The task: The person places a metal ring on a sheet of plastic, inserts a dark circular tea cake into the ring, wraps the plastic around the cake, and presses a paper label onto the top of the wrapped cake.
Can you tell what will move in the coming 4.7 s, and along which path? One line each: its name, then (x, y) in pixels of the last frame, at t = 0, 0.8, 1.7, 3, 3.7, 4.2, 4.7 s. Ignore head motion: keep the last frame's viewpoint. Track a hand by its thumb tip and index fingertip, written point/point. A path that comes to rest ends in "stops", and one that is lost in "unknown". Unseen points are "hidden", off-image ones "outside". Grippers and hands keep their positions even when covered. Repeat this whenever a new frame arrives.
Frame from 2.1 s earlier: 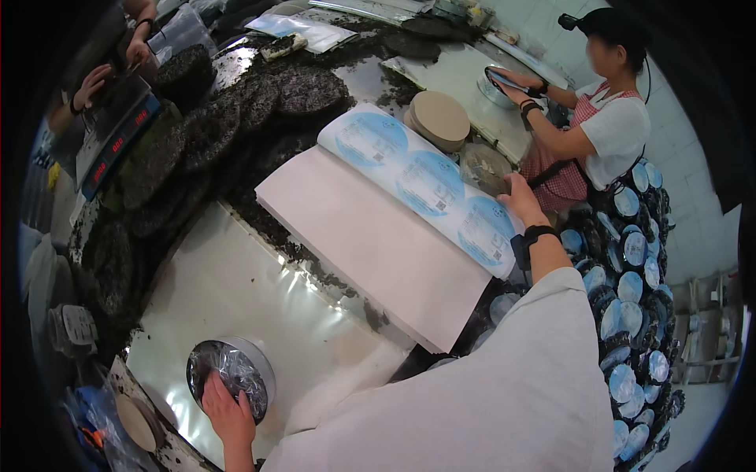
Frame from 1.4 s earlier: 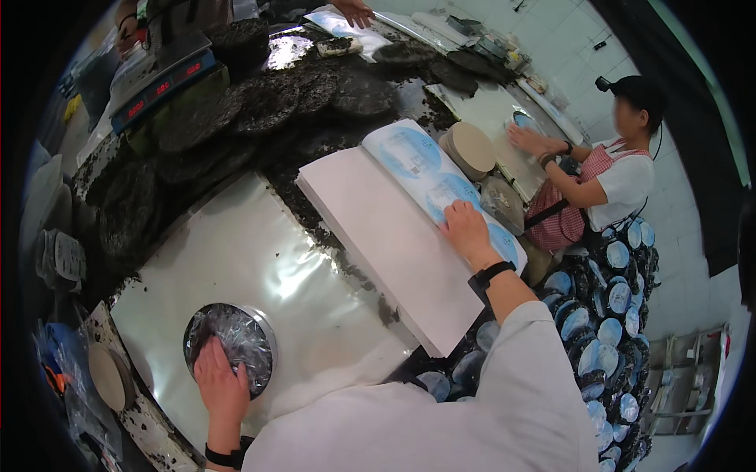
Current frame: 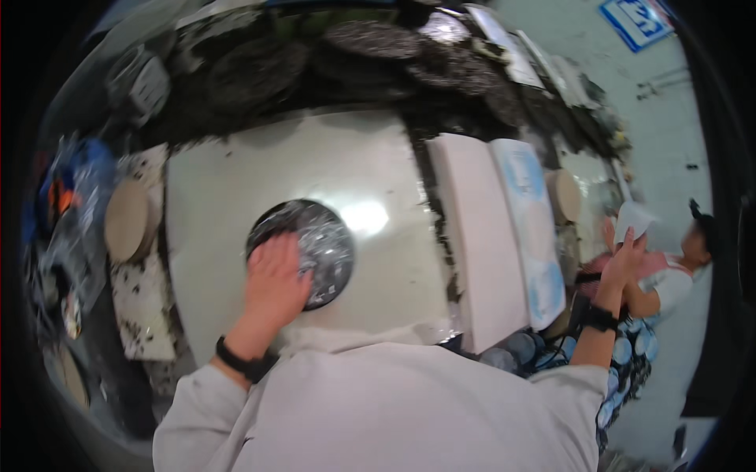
metal ring mold: (301, 254) (287, 253) (291, 258) (369, 255) (286, 231) stops
round blue paper label: (634, 222) (320, 257) (307, 253) hidden hidden hidden hidden
clear plastic sheet: hidden hidden hidden (301, 254) (317, 249) (303, 234) (303, 236)
dark round tea cake: hidden hidden hidden (369, 43) (369, 43) (369, 43) (359, 55)
left hand: (305, 273)/(291, 235) (320, 278)/(311, 247) (257, 277)/(236, 236) (300, 326)/(299, 305) (295, 253)/(291, 249) (291, 317)/(278, 265) (156, 250)/(133, 226)
right hand: (635, 225)/(628, 220) (290, 264)/(296, 209) (277, 289)/(260, 249) (370, 262)/(382, 254) (345, 333)/(338, 329) (361, 334)/(340, 312) (397, 65)/(378, 36)

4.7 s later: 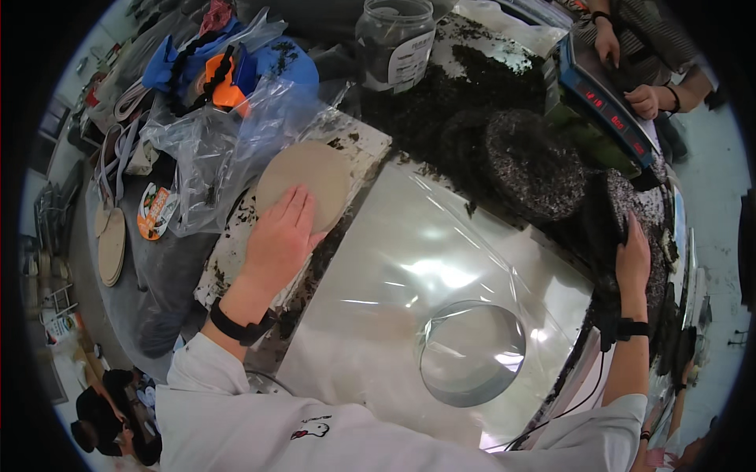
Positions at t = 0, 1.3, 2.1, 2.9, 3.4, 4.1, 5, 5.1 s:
clear plastic sheet: (443, 319) (443, 319) (455, 328) (458, 334) (458, 334) (458, 334) (467, 375) (468, 394)
brown cardboard disc: (304, 189) (465, 299) (470, 350) hidden hidden hidden hidden hidden
dark round tea cake: (608, 212) (641, 378) (612, 421) (473, 346) (464, 346) (467, 342) (466, 338) (463, 353)
left hand: (318, 237)/(310, 192) (443, 315)/(496, 231) (471, 302)/(486, 279) (448, 315)/(472, 282) (480, 294)/(512, 272) (431, 340)/(454, 303) (374, 364)/(376, 285) (299, 402)/(311, 300)
right hand: (626, 248)/(632, 211) (610, 436)/(632, 417) outside/(597, 454) (450, 363)/(468, 341) (426, 367)/(446, 322) (424, 360)/(439, 316) (429, 352)/(446, 313) (425, 366)/(442, 328)

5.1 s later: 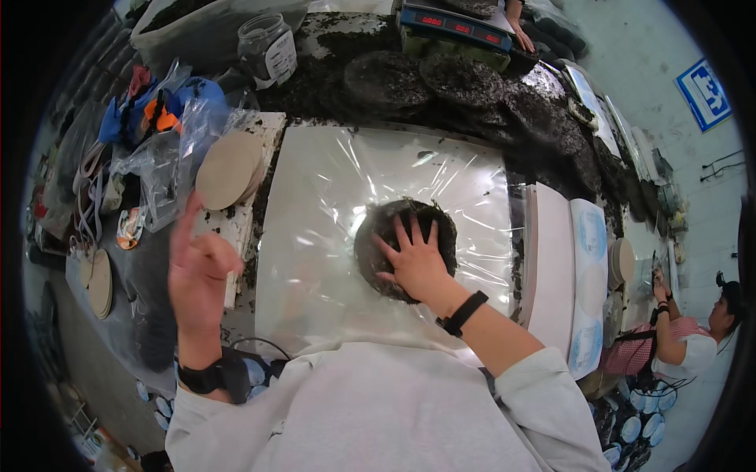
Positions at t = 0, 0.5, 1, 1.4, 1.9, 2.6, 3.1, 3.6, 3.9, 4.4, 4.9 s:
clear plastic sheet: (396, 245) (434, 249) (422, 256) (427, 256) (421, 241) (396, 262) (392, 253) (384, 262) (384, 263) (398, 255) (406, 255)
dark round tea cake: (405, 249) (403, 254) (396, 256) (394, 253) (397, 254) (398, 253) (396, 253) (389, 258) (389, 259) (396, 254) (403, 252)
round blue paper label: (592, 230) (592, 230) (592, 230) (592, 230) (592, 230) (592, 230) (592, 230) (589, 233) (592, 233) (586, 177) (403, 253)
left hand: (243, 274)/(240, 207) (422, 263)/(428, 263) (414, 277)/(422, 246) (412, 285)/(422, 250) (406, 269)/(417, 237) (414, 282)/(420, 252) (389, 284)/(394, 242) (384, 285)/(389, 245) (383, 287)/(388, 246) (397, 278)/(395, 243) (419, 278)/(411, 243)
right hand: (376, 273)/(375, 234) (389, 275)/(384, 253) (429, 293)/(436, 279) (456, 317)/(461, 310) (407, 329)/(404, 294) (396, 257)/(383, 244) (406, 274)/(398, 253) (573, 248)/(579, 250) (575, 244)/(584, 250) (545, 272)/(538, 246) (388, 256)/(402, 209)

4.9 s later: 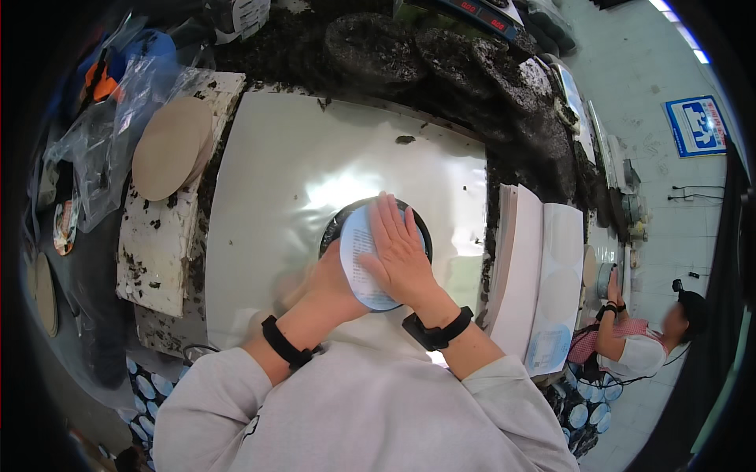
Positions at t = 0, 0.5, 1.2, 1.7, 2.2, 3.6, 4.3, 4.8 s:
metal ring mold: (376, 251) (377, 254) (457, 329) (495, 295) (442, 260) (373, 217) stops
clear plastic sheet: hidden hidden hidden (342, 258) (345, 230) (359, 220) stops
left hand: (394, 283)/(385, 241) (338, 312)/(341, 268) (333, 236)/(330, 224) (349, 339)/(364, 306) (332, 321)/(331, 309) (321, 281)/(326, 222) (179, 186)/(157, 136) (172, 186)/(165, 154)
right hand: (360, 257)/(379, 203) (346, 278)/(346, 224) (373, 260)/(383, 217) (440, 261)/(444, 259) (428, 260)/(436, 255) (428, 289)/(435, 244) (505, 109)/(522, 93) (503, 110)/(507, 80)

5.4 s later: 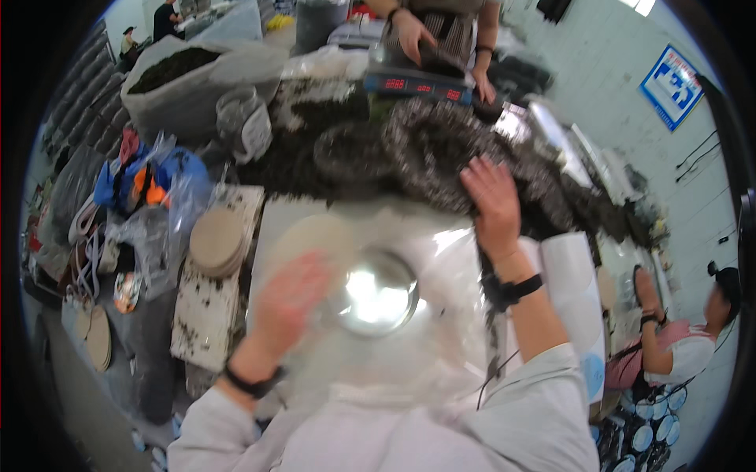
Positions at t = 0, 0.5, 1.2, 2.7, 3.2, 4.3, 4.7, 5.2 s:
clear plastic sheet: (372, 295) (367, 299) (369, 300) (369, 300) (365, 304) (396, 329) stops
brown cardboard disc: (313, 254) (369, 294) hidden hidden hidden hidden hidden hidden
dark round tea cake: (446, 153) (464, 204) (363, 289) (376, 294) (372, 291) (364, 331) stops
left hand: (311, 289)/(326, 269) (386, 312)/(387, 275) (339, 285)/(334, 250) (338, 286)/(327, 257) (327, 331)/(318, 292) (372, 320)/(372, 317) (380, 343)/(385, 310) (381, 336)/(384, 309)
right hand: (480, 197)/(464, 169) (511, 251)/(499, 224) (394, 331)/(376, 312) (351, 318)/(338, 278) (351, 316)/(339, 279) (381, 364)/(379, 354) (396, 358)/(393, 345) (485, 330)/(482, 321)

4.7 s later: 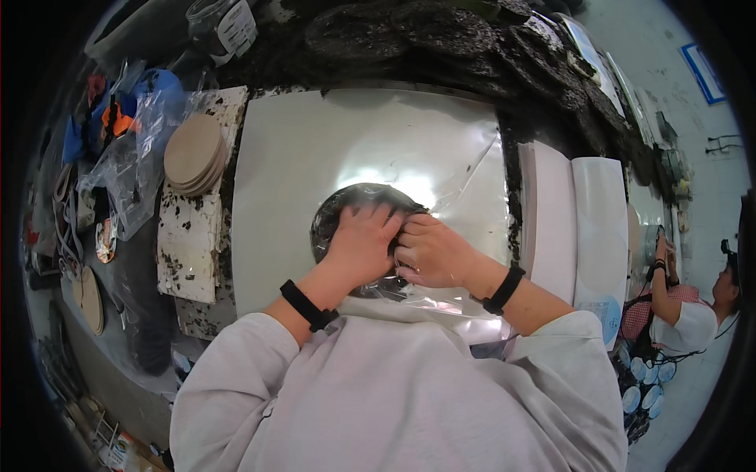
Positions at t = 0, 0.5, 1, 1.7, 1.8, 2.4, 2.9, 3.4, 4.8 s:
metal ring mold: hidden hidden hidden (368, 247) (372, 243) (370, 238) (353, 232) (356, 231) (369, 238)
clear plastic sheet: (402, 240) (404, 236) (399, 235) (369, 256) (372, 257) (371, 240) (341, 223) (340, 218) (386, 239)
dark round tea cake: (370, 240) (369, 235) (365, 239) (368, 245) (372, 243) (370, 238) (352, 232) (354, 230) (369, 238)
round blue paper label: (604, 319) (604, 319) (604, 319) (604, 319) (604, 319) (604, 319) (604, 319) (587, 309) (334, 236)
left hand: (388, 253)/(396, 214) (390, 245)/(395, 212) (383, 254)/(390, 218) (398, 251)/(398, 224) (382, 266)/(390, 226) (381, 266)/(380, 226) (359, 256)/(369, 227) (356, 250)/(368, 221) (387, 263)/(375, 219)
right hand: (407, 273)/(404, 257) (510, 250)/(505, 238) (406, 321)/(401, 286) (374, 241)/(352, 219) (375, 237)/(360, 214) (409, 229)/(406, 185) (514, 275)/(523, 259) (564, 320)/(565, 321) (368, 253)/(371, 197)

